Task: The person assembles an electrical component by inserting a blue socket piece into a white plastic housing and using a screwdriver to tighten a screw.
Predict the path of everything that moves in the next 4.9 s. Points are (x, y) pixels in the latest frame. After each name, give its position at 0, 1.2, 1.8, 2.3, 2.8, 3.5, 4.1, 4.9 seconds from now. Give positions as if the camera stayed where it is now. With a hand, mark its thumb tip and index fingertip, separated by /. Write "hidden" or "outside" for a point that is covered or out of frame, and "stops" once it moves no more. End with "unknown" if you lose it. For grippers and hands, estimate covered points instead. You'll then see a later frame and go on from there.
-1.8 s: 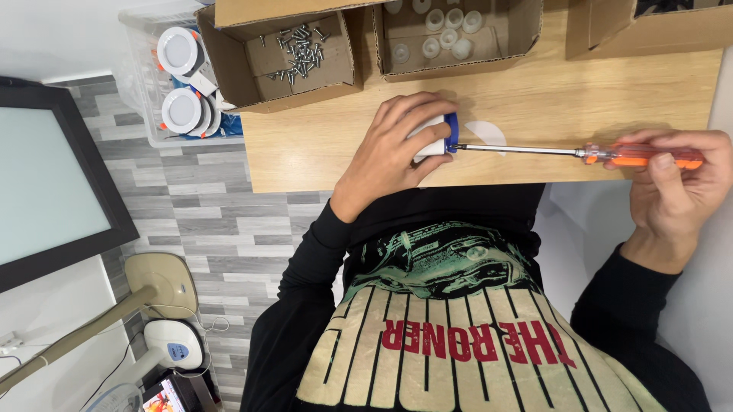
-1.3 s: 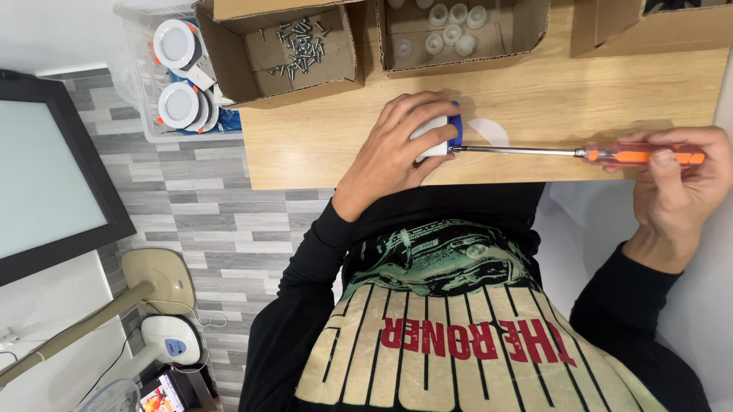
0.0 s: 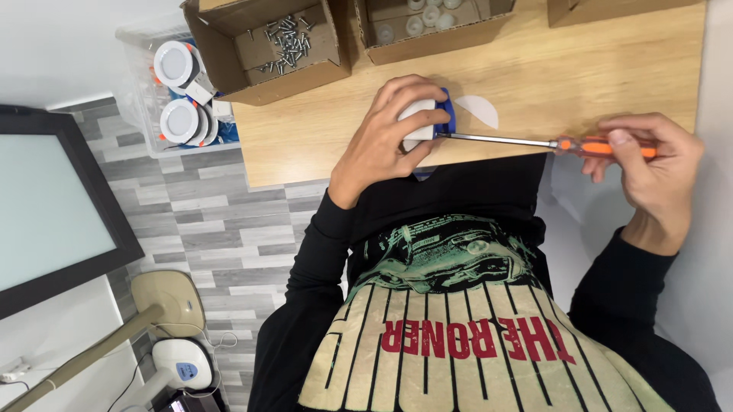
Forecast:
orange-handled screwdriver: (552, 144) (548, 160) (551, 159) (551, 159) (552, 163) (560, 159) (565, 160) (579, 141)
blue socket with flip lid: (446, 113) (447, 128) (446, 130) (448, 136) (450, 134) (449, 135) (450, 137) (441, 133)
white plastic housing: (418, 120) (418, 131) (418, 134) (419, 137) (423, 136) (421, 138) (423, 138) (412, 134)
left hand: (440, 135)/(448, 123) (441, 154)/(451, 138) (440, 155)/(445, 144) (437, 162)/(446, 149) (436, 160)/(444, 148) (439, 159)/(446, 151) (448, 159)/(449, 151) (363, 111)/(358, 115)
right hand: (613, 128)/(603, 129) (594, 174)/(599, 151) (587, 180)/(615, 161) (591, 170)/(608, 158) (601, 165)/(604, 158) (591, 174)/(614, 165) (615, 165)/(613, 153) (641, 154)/(644, 140)

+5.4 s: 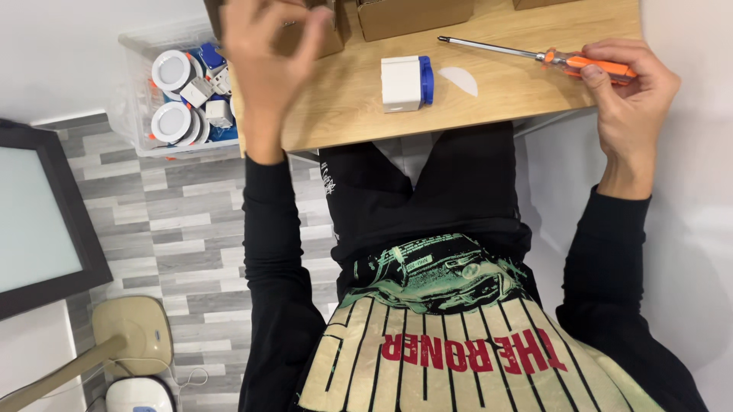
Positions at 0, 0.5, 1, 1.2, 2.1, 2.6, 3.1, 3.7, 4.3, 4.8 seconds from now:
orange-handled screwdriver: (538, 56) (506, 42) (503, 41) (502, 37) outside outside outside outside outside outside
blue socket with flip lid: (426, 81) (426, 85) (421, 56) (420, 54) outside outside outside outside outside outside
white plastic housing: (400, 84) (411, 97) (425, 88) (424, 88) (415, 80) stops
left hand: (323, 9)/(306, 22) (438, 108)/(434, 63) (437, 86)/(438, 34) (438, 84)/(440, 35) (518, 44)/outside outside outside (265, 69)/(272, 71) (261, 38)/outside outside
right hand: (585, 59)/(590, 55) (540, 48)/(550, 41) (537, 50)/(548, 41) (536, 45)/(546, 36) outside outside outside (468, 38)/(472, 22) (490, 22)/(487, 17) outside

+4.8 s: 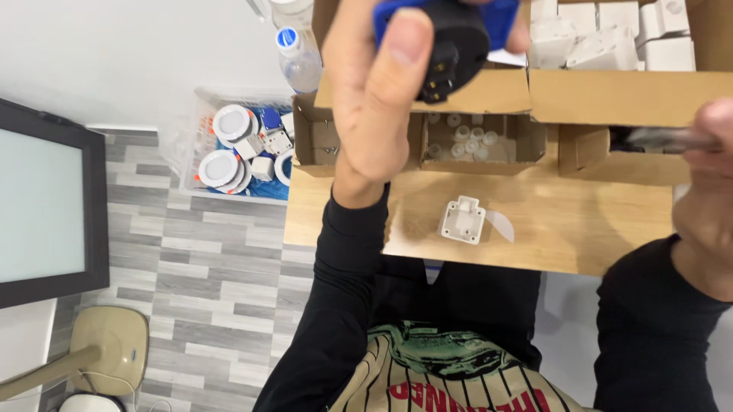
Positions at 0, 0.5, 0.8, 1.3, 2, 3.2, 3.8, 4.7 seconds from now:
orange-handled screwdriver: (699, 141) (682, 109) (691, 102) (579, 78) (628, 84) (703, 57) (679, 85) (687, 76)
blue socket with flip lid: (447, 40) (502, 53) (525, 54) (497, 36) (514, 26) (522, 17) (488, 24) (520, 22)
left hand: (413, 24)/outside (493, 37)/(554, 16) (523, 19)/(571, 12) outside/(552, 24) outside outside outside outside
right hand: (719, 147)/(685, 136) (626, 93)/(623, 85) (627, 91)/(627, 83) (599, 79)/(586, 72) (618, 62)/(588, 66) (684, 37)/(599, 52) (631, 50)/(584, 71) (646, 60)/(582, 77)

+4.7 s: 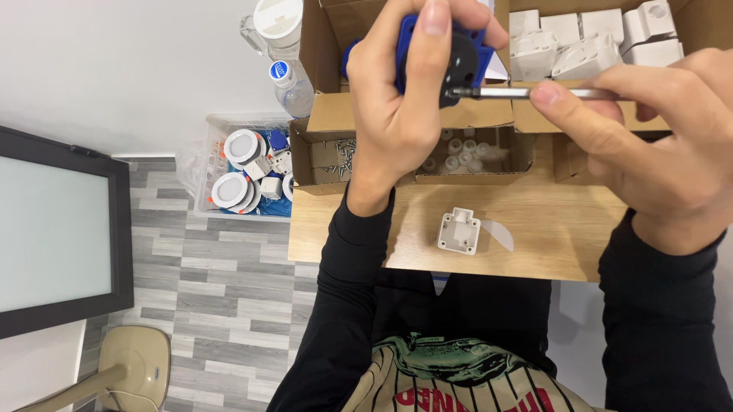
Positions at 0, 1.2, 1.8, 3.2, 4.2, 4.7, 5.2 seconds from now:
orange-handled screwdriver: (607, 95) (573, 83) (639, 97) (637, 141) (658, 144) outside (642, 148)
blue socket with flip lid: (447, 59) (457, 30) (496, 63) (546, 66) (557, 106) (543, 111) (547, 102)
left hand: (438, 12)/(479, 31) (462, 53)/outside (544, 130)/outside (563, 102)/outside (525, 62)/(628, 21) (506, 64)/(638, 53) (535, 52)/outside
right hand: (596, 74)/(538, 93) (586, 78)/(587, 62) (613, 95)/(629, 57) (547, 129)/(621, 27) (551, 173)/(595, 64) outside/(613, 81) (520, 153)/(592, 89)

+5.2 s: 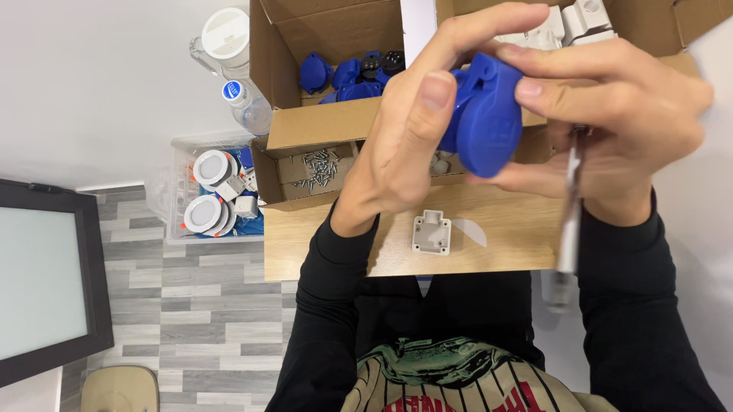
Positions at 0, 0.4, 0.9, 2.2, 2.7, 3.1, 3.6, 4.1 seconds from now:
orange-handled screwdriver: (577, 149) (574, 145) (608, 132) (602, 135) (606, 126) (612, 132) (607, 127) (604, 135)
blue socket with flip lid: (481, 114) (482, 104) (487, 91) (494, 66) (502, 78) (504, 85) (507, 86) (499, 91)
left hand: (444, 78)/(534, 14) (471, 109)/(513, 18) (521, 121)/(499, 18) (501, 116)/(483, 11) (508, 127)/(504, 46) (517, 140)/(491, 19) (519, 132)/(503, 56) (508, 140)/(500, 37)
right hand: (469, 162)/(525, 97) (469, 139)/(534, 86) (539, 134)/(566, 34) (536, 106)/(559, 60) (564, 129)/(582, 19) (562, 118)/(577, 48) (561, 92)/(588, 26) (557, 107)/(573, 63)

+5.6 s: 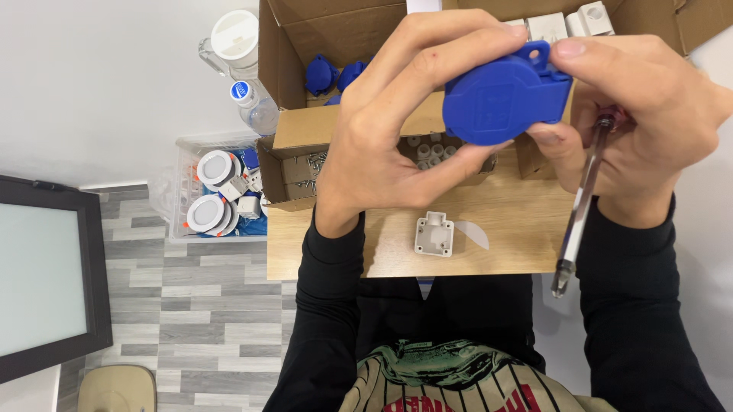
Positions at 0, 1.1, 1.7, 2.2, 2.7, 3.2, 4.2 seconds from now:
orange-handled screwdriver: (601, 133) (597, 134) (590, 140) (555, 152) (456, 229) (452, 223) (578, 168)
blue socket with flip lid: (504, 98) (455, 105) (336, 56) (319, 58) (309, 58) (308, 72) hidden
white plastic housing: (434, 235) (434, 235) (434, 235) (434, 235) (434, 235) (425, 240) (505, 120)
left hand: (507, 122)/(509, 35) (492, 106)/(498, 52) (288, 58)/outside unknown
right hand: (541, 124)/(563, 48) (521, 123)/(556, 55) (512, 126)/(528, 69) (479, 129)/(485, 89) (433, 247)/(407, 224) (439, 248)/(426, 225) (477, 163)/(534, 74)

